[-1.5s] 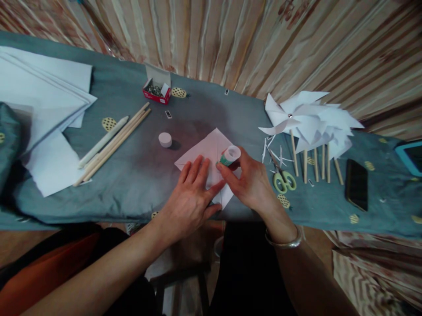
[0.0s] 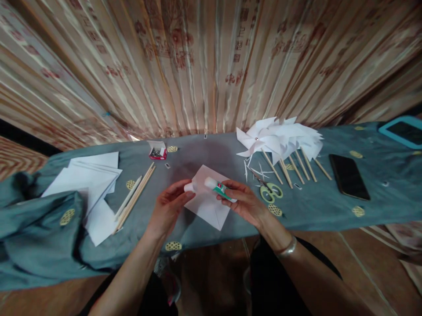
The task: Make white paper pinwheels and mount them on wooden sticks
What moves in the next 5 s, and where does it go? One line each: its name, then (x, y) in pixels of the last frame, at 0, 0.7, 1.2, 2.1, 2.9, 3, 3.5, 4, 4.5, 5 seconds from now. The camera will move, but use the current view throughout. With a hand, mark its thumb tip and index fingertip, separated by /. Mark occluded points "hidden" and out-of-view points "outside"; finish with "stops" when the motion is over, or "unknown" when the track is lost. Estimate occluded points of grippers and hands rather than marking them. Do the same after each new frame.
green and white glue stick: (221, 190) (215, 196) (212, 200) (165, 185) stops
white glue stick cap: (190, 188) (196, 192) (199, 197) (154, 195) stops
white pinwheel paper: (211, 198) (211, 198) (211, 198) (211, 198) (210, 192) (209, 192) (206, 187) stops
left hand: (195, 192)/(191, 183) (198, 197)/(194, 185) (203, 203)/(199, 191) (162, 193)/(158, 182) (205, 220)/(210, 214) (204, 219)/(209, 213) (205, 215)/(208, 206) (203, 214)/(210, 207) (204, 213)/(210, 206) (204, 210)/(210, 205)
right hand: (225, 193)/(222, 186) (219, 202)/(218, 193) (216, 206)/(215, 197) (223, 199)/(221, 193) (226, 223)/(214, 209) (222, 222)/(214, 207) (216, 204)/(214, 206) (214, 201)/(214, 204) (214, 200)/(213, 203) (218, 200)/(207, 197)

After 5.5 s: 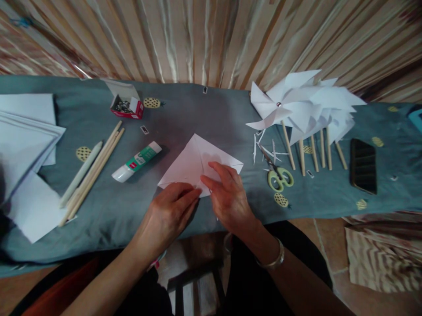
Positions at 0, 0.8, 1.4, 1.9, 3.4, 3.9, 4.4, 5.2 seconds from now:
white pinwheel paper: (200, 169) (204, 174) (201, 177) (201, 178) (199, 179) (199, 179) (199, 180) (204, 185)
left hand: (197, 200)/(203, 193) (190, 199)/(197, 193) (204, 218)/(209, 205) (199, 217)/(203, 212) (199, 222)/(208, 210) (199, 221)/(209, 212) (200, 221)/(207, 212) (175, 201)/(186, 195)
right hand: (213, 187)/(198, 180) (233, 172)/(230, 154) (235, 186)/(223, 176) (233, 199)/(219, 195) (212, 192)/(208, 194) (213, 196)/(198, 190) (215, 193)/(201, 183) (237, 188)/(232, 187)

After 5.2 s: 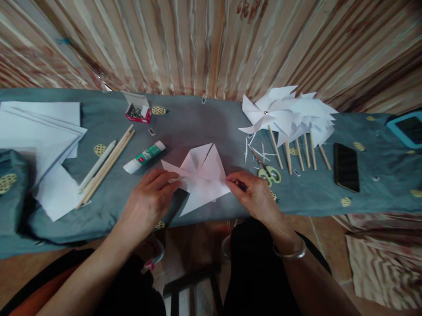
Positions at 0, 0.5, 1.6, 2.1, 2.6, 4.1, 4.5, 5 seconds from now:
left hand: (175, 189)/(184, 186) (201, 206)/(206, 201) (196, 219)/(209, 206) (197, 219)/(209, 206) (200, 217)/(211, 206) (202, 217)/(209, 208) (204, 217)/(208, 209) (193, 209)/(200, 201)
right hand: (229, 181)/(225, 181) (233, 185)/(216, 182) (214, 192)/(214, 196) (213, 191)/(214, 195) (213, 190)/(214, 194) (214, 193)/(203, 186) (209, 197)/(199, 187) (229, 170)/(226, 153)

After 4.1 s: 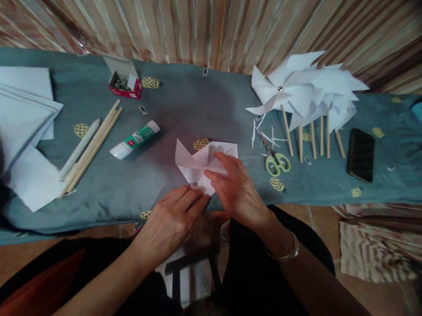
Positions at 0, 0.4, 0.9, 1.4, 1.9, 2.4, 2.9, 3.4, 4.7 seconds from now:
left hand: (202, 208)/(209, 199) (204, 208)/(209, 199) (192, 199)/(200, 190) (206, 206)/(211, 194) (199, 207)/(207, 200) (201, 213)/(216, 196) (203, 214)/(214, 202) (204, 215)/(213, 203) (207, 213)/(213, 203)
right hand: (216, 182)/(203, 174) (210, 186)/(198, 175) (233, 157)/(230, 137) (233, 176)/(231, 168) (234, 185)/(225, 176) (219, 183)/(214, 186) (217, 181)/(213, 186) (216, 181)/(214, 185) (217, 188)/(200, 179)

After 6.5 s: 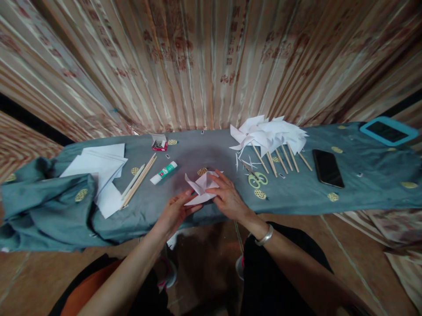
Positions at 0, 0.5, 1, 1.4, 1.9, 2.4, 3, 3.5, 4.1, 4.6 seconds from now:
white pinwheel paper: (204, 189) (200, 191) (197, 189) (198, 190) (198, 187) (203, 190) (200, 188) (200, 180) (210, 177) (225, 171)
left hand: (194, 192)/(196, 193) (201, 190)/(201, 190) (202, 189)/(199, 187) (203, 191)/(201, 187) (201, 188)/(195, 184) (205, 193)/(199, 186) (203, 191)/(197, 185) (202, 183)/(197, 179) (213, 179)/(207, 171) (229, 173)/(223, 170)
right hand: (215, 195)/(203, 193) (214, 200)/(201, 191) (208, 209)/(198, 190) (209, 206)/(199, 191) (216, 181)/(221, 167) (204, 192)/(203, 180) (200, 191)/(200, 183) (200, 182)/(198, 177) (210, 179)/(209, 170) (228, 173)/(228, 167)

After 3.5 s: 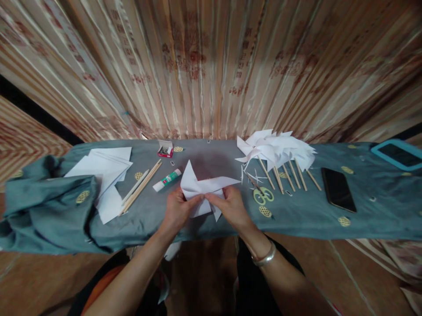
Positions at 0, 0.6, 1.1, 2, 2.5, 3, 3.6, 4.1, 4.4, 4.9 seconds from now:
white pinwheel paper: (205, 192) (215, 189) (231, 184) (238, 196) (217, 197) (208, 206) (209, 211) (210, 208) (211, 208) (206, 200)
left hand: (206, 195)/(202, 190) (218, 192)/(212, 183) (236, 188)/(229, 184) (245, 202)/(235, 195) (227, 205)/(218, 195) (216, 213)/(210, 204) (218, 219)/(211, 207) (216, 218)/(212, 205) (216, 218)/(212, 202) (209, 203)/(203, 192)
right hand: (205, 194)/(203, 188) (216, 192)/(215, 182) (235, 188)/(234, 180) (239, 199)/(238, 186) (220, 199)/(223, 189) (208, 209)/(214, 196) (211, 213)/(212, 203) (213, 214)/(211, 199) (212, 215)/(211, 202) (210, 209)/(210, 199)

